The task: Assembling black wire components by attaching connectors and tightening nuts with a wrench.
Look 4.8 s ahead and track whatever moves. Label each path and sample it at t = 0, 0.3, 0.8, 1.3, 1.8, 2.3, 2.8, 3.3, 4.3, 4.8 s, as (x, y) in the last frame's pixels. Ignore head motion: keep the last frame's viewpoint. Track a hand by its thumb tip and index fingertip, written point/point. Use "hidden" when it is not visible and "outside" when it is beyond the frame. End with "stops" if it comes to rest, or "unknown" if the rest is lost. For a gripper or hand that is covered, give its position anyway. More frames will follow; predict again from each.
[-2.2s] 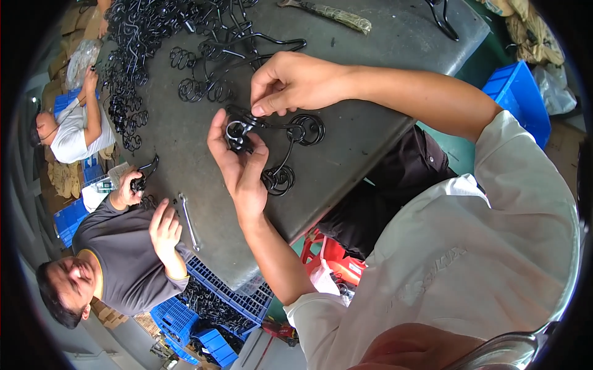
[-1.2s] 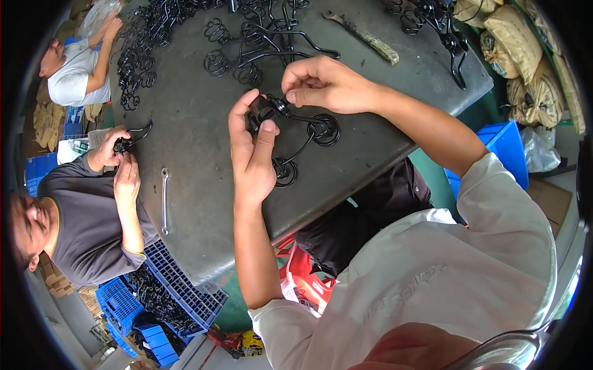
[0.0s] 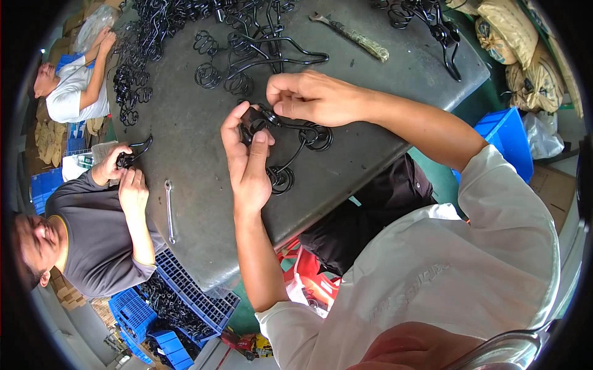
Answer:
black wire spring frame with clamp: (283, 141) (283, 141) (275, 136) (233, 115) (242, 127) (240, 123) (244, 122) (247, 128) (253, 140) (239, 141)
left hand: (264, 131)/(246, 103) (264, 132)/(246, 103) (257, 132)/(237, 105) (229, 119)/(177, 98) (249, 138)/(191, 127) (237, 132)/(188, 118) (230, 128)/(213, 111) (225, 121)/(225, 113) (207, 119)/(243, 119) (187, 129)/(215, 122)
right hand: (272, 106)/(288, 109) (276, 109)/(282, 107) (268, 110)/(278, 110) (231, 77)/(260, 91) (252, 108)/(269, 109) (250, 104)/(262, 106) (250, 109)/(264, 109) (249, 111)/(267, 115) (251, 118)/(272, 113) (257, 62)/(273, 65)

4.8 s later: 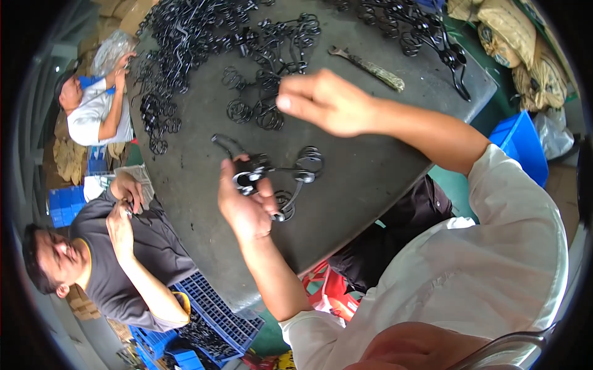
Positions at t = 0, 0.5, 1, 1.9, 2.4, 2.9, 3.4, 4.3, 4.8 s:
black wire spring frame with clamp: (270, 176) (245, 176) (281, 182) (301, 177) (294, 175) (299, 182) (312, 201) (290, 197) (294, 201)
open-end wrench with wrapped handle: (368, 68) (370, 67) (280, 140) (321, 147) (323, 155) (290, 139) (297, 150) (291, 159) (285, 136)
left hand: (219, 165)/(246, 158) (212, 173)/(226, 168) (236, 164)/(255, 165) (259, 158)/(287, 161) (251, 161)/(285, 161) (247, 161)/(274, 164) (269, 159)/(293, 176) (244, 167)/(263, 169) (252, 163)/(271, 169)
right hand: (284, 104)/(297, 105) (356, 58)/(353, 51) (292, 129)/(279, 127) (305, 162)/(305, 152) (306, 166)/(310, 157) (293, 146)/(285, 141) (308, 157)/(298, 152) (301, 165)/(294, 152) (301, 138)/(283, 131)

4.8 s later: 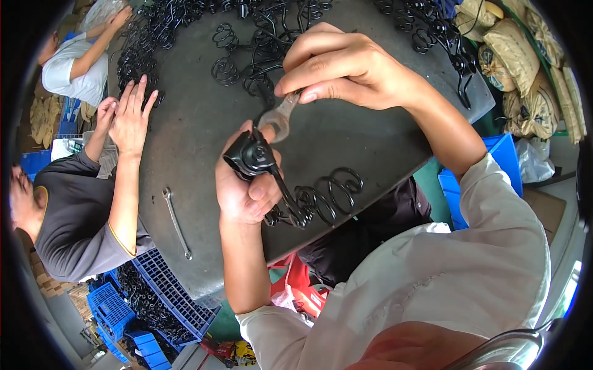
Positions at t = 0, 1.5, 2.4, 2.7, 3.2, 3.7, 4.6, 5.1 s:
black wire spring frame with clamp: (280, 176) (272, 173) (295, 191) (293, 191) (291, 185) (245, 154) (272, 146) (278, 152)
open-end wrench with wrapped handle: (296, 91) (298, 99) (301, 117) (302, 114) (299, 119) (309, 95) (373, 66) (373, 66)
left hand: (237, 126)/(260, 134) (219, 127)/(245, 128) (255, 123)/(284, 148) (254, 125)/(280, 158) (244, 128)/(275, 140) (189, 133)/(216, 133) (219, 117)/(253, 125) (228, 129)/(224, 123)
right hand: (306, 102)/(286, 90) (305, 114)/(286, 100) (317, 135)/(294, 126) (318, 132)/(295, 124) (310, 138)/(293, 123) (314, 105)/(303, 92) (278, 124)/(257, 100) (282, 137)/(275, 94)

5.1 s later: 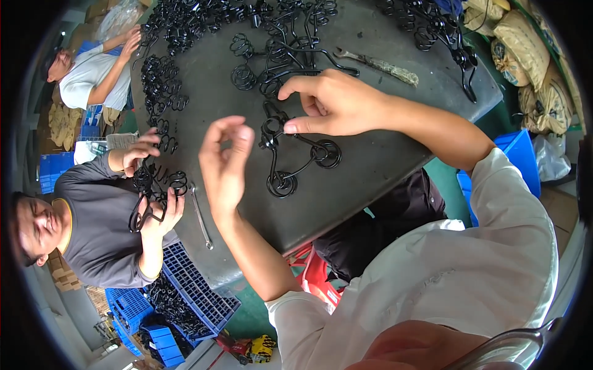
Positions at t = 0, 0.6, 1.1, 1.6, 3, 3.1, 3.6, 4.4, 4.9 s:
left hand: (246, 128)/(243, 124) (281, 141)/(269, 122) (280, 147)/(263, 123) (270, 142)/(262, 117) (269, 168)/(274, 177) (281, 162)/(277, 171) (294, 169)/(281, 167) (288, 165)/(282, 168) (274, 168)/(277, 172)
right hand: (295, 135)/(287, 97) (306, 148)/(287, 112) (298, 146)/(290, 113) (299, 146)/(292, 117) (271, 145)/(276, 129) (273, 124)/(269, 127) (273, 119)/(284, 149) (278, 85)/(275, 134) (277, 95)/(279, 136)

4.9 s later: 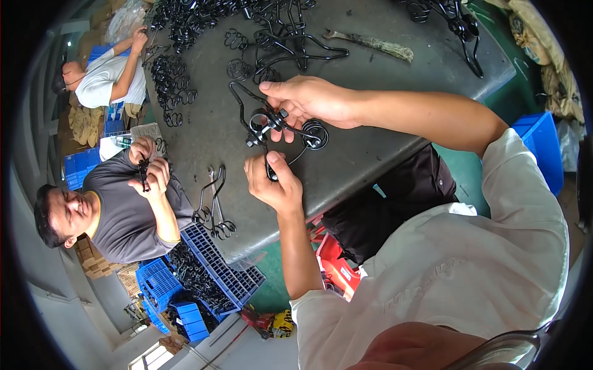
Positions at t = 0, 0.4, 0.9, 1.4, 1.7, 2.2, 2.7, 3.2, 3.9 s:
black wire spring frame with clamp: (277, 130) (262, 130) (197, 129) (182, 125) stops
left hand: (270, 152)/(275, 155) (253, 152)/(265, 155) (197, 141)/(205, 140) (175, 134)/(183, 132) (172, 132)/(179, 131) (167, 127)/(174, 129) (197, 114)/(167, 145) (203, 94)/(195, 103) (296, 99)/(291, 105)
right hand: (262, 86)/(271, 122) (260, 77)/(268, 102) (267, 78)/(267, 94) (264, 81)/(267, 98) (264, 85)/(268, 100) (262, 92)/(268, 104) (261, 103)/(269, 108) (277, 119)/(295, 115) (311, 127)/(321, 119)

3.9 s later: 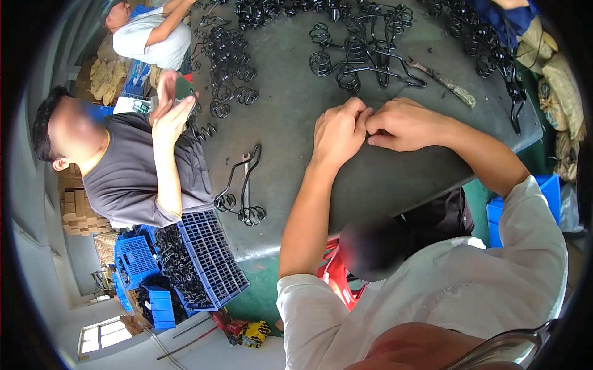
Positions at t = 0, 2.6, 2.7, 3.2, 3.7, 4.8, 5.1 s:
left hand: (368, 111)/(360, 115) (190, 272)/(181, 222) (210, 214)/(210, 146) (349, 94)/(344, 111) (345, 91)/(343, 108) (352, 87)/(346, 104) (356, 97)/(354, 107)
right hand: (376, 141)/(388, 136) (560, 128)/(520, 39) (545, 112)/(486, 26) (403, 43)/(398, 41) (296, 11)/(302, 2) (507, 366)/(304, 333) (471, 367)/(320, 298)

